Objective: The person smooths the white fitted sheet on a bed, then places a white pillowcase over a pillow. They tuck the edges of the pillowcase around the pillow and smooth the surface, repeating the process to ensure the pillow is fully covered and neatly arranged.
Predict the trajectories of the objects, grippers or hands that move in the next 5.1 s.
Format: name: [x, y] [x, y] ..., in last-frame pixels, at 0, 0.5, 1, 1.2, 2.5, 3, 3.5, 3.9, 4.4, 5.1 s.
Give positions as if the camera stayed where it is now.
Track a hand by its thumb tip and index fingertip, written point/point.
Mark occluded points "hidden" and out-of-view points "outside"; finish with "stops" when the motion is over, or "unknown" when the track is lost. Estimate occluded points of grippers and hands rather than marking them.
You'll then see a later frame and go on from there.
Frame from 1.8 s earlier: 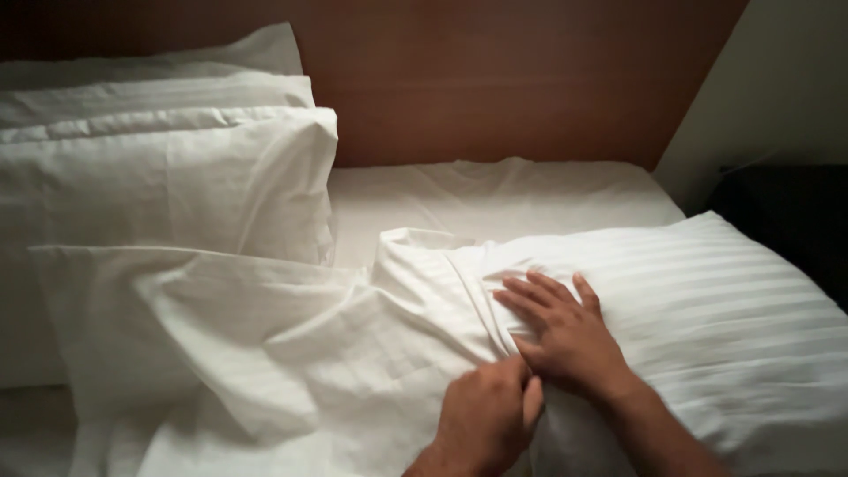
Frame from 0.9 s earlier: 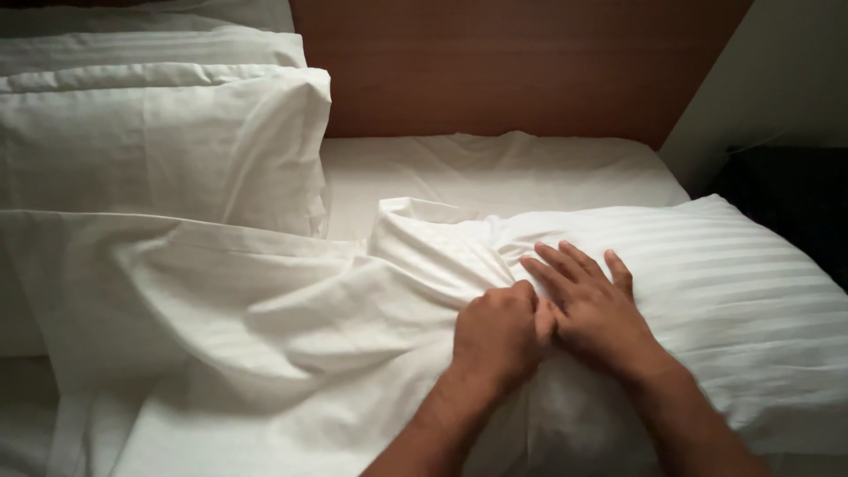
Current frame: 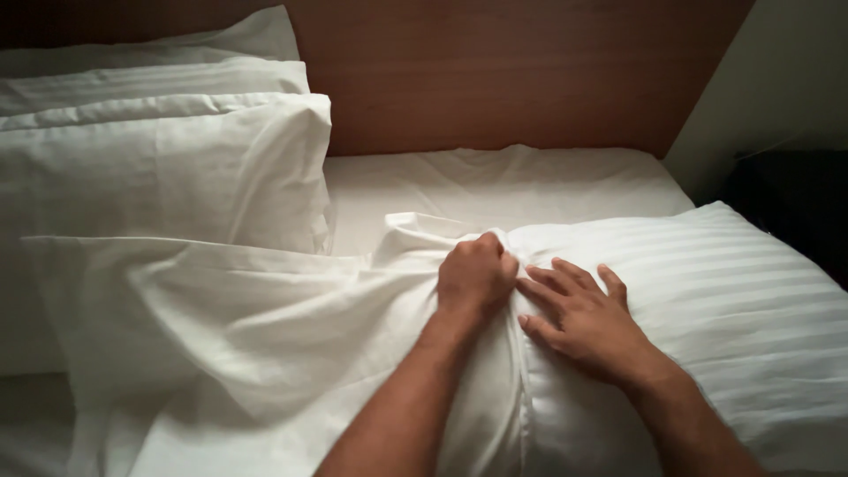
white striped pillow: [645, 338] [654, 329] [656, 328] [656, 330] [649, 342] [639, 350] [564, 359] [556, 357] [564, 352] [566, 348]
off-white pillowcase: [298, 351] [295, 347] [299, 344] [298, 346] [299, 351] [329, 363] [290, 365] [294, 366] [291, 369] [290, 360]
left hand: [497, 258]/[487, 261] [474, 229]/[474, 233] [470, 242]/[468, 242] [476, 243]/[477, 245] [404, 320]/[358, 328] [408, 315]/[394, 336] [337, 327]/[308, 338] [457, 438]/[436, 433] [471, 440]/[467, 441] unknown
right hand: [525, 323]/[519, 278] [524, 317]/[511, 276] [518, 313]/[508, 274] [518, 312]/[509, 275] [515, 317]/[510, 277] [520, 293]/[528, 298] [437, 327]/[441, 306] [477, 354]/[486, 291] [468, 352]/[478, 294] [470, 340]/[481, 292]

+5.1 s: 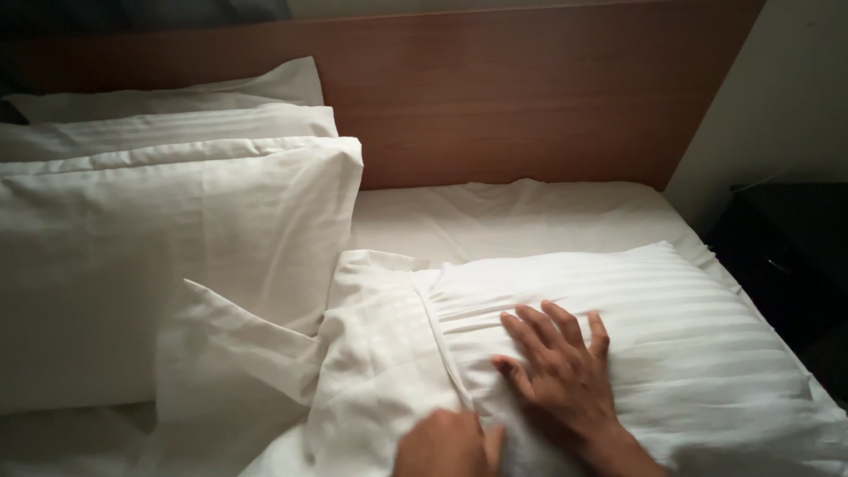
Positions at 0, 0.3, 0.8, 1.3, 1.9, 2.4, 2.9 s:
white striped pillow: [590, 367] [602, 362] [612, 351] [602, 350] [574, 340] [586, 357] [578, 249]
off-white pillowcase: [325, 381] [328, 375] [333, 362] [341, 361] [358, 347] [359, 368] [337, 360]
right hand: [497, 360]/[506, 315] [497, 362]/[506, 319] [503, 354]/[513, 317] [537, 329]/[527, 324] [574, 294]/[574, 241] [600, 323]/[598, 284] [645, 228]/[670, 211]

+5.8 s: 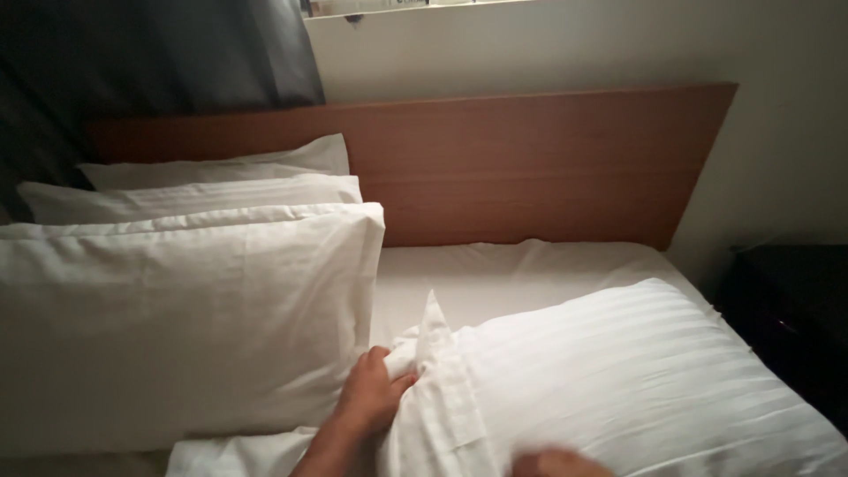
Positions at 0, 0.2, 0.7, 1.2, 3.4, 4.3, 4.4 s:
white striped pillow: [603, 397] [596, 399] [597, 401] [592, 399] [576, 402] [570, 405] [570, 406]
off-white pillowcase: [404, 424] [378, 428] [355, 433] [315, 437] hidden hidden hidden
left hand: [413, 377]/[387, 353] [369, 373]/[367, 360] [261, 460]/[260, 441] [172, 439]/[162, 424] unknown

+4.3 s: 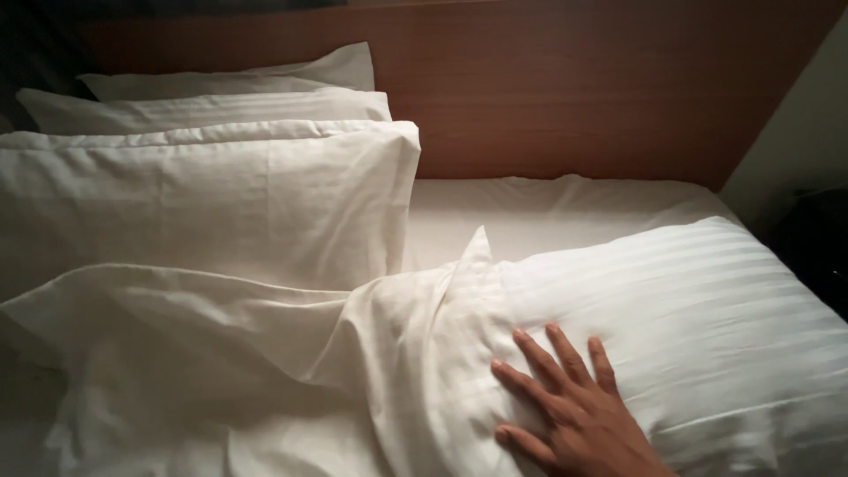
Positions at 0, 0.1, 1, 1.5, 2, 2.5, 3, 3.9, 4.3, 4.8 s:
white striped pillow: [629, 351] [629, 353] [663, 363] [678, 359] [674, 362] [671, 357] [665, 356] [665, 360] [660, 355] [663, 353]
off-white pillowcase: hidden hidden [319, 388] [350, 397] [365, 393] [370, 388] [375, 389] [365, 385] [357, 386] [353, 363]
right hand: [500, 434]/[498, 364] [499, 434]/[497, 364] [519, 369]/[518, 333] [535, 350]/[534, 318] [540, 370]/[542, 322] outside/[564, 378] [569, 419]/[554, 362] [583, 440]/[556, 381] [579, 426]/[558, 393] [572, 410]/[547, 369]

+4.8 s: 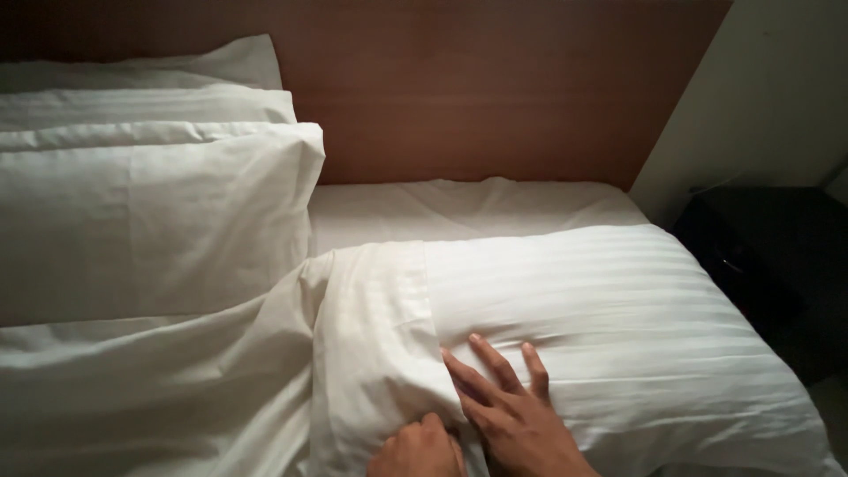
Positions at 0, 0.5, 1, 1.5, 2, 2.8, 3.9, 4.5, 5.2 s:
white striped pillow: [563, 351] [562, 351] [556, 350] [558, 353] [570, 361] [568, 345] [554, 342] [561, 357] [558, 370]
off-white pillowcase: [245, 384] [246, 383] [244, 394] [238, 399] [242, 403] [229, 395] [221, 396] [228, 425] [216, 442]
left hand: [453, 437]/[436, 442] [480, 445]/[440, 438] [465, 447]/[443, 436] [493, 459]/[470, 459] outside [490, 440]/[475, 430] [467, 402]/[439, 380] [468, 400]/[430, 374] [449, 390]/[423, 375]
right hand: [479, 416]/[455, 375] [477, 423]/[455, 375] [477, 456]/[460, 422] [467, 425]/[456, 389] [469, 424]/[453, 389] [469, 414]/[457, 390] [467, 380]/[460, 339] [471, 373]/[467, 327] [475, 378]/[481, 385]

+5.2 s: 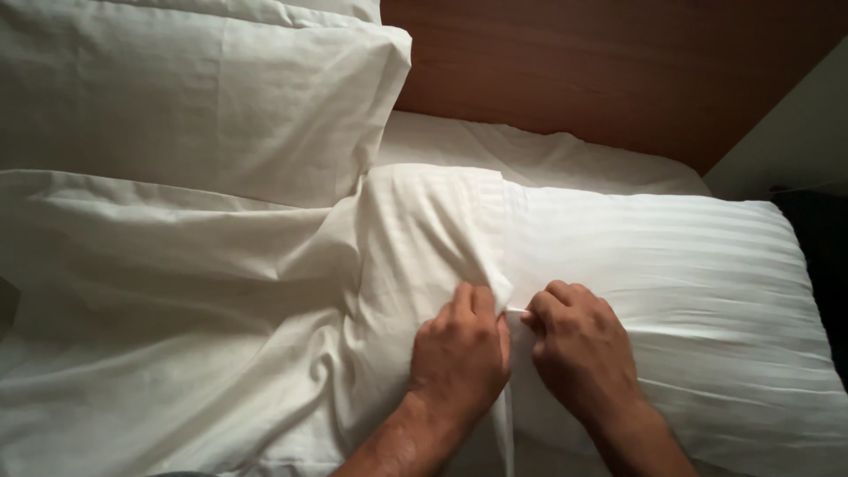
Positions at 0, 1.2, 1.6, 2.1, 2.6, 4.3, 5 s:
white striped pillow: [623, 325] [620, 319] [635, 301] [637, 298] [626, 301] [618, 297] [618, 303]
off-white pillowcase: [278, 318] [290, 305] [296, 271] [300, 258] [292, 256] hidden [297, 250]
left hand: [503, 322]/[479, 303] [506, 317]/[491, 306] [521, 322]/[512, 322] [503, 288]/[487, 285] [513, 311]/[494, 308] unknown
right hand: [530, 316]/[535, 324] [519, 317]/[518, 275] [522, 299]/[533, 245] [518, 299]/[534, 247] [514, 304]/[525, 254] [526, 293]/[525, 259] [521, 290]/[525, 294]

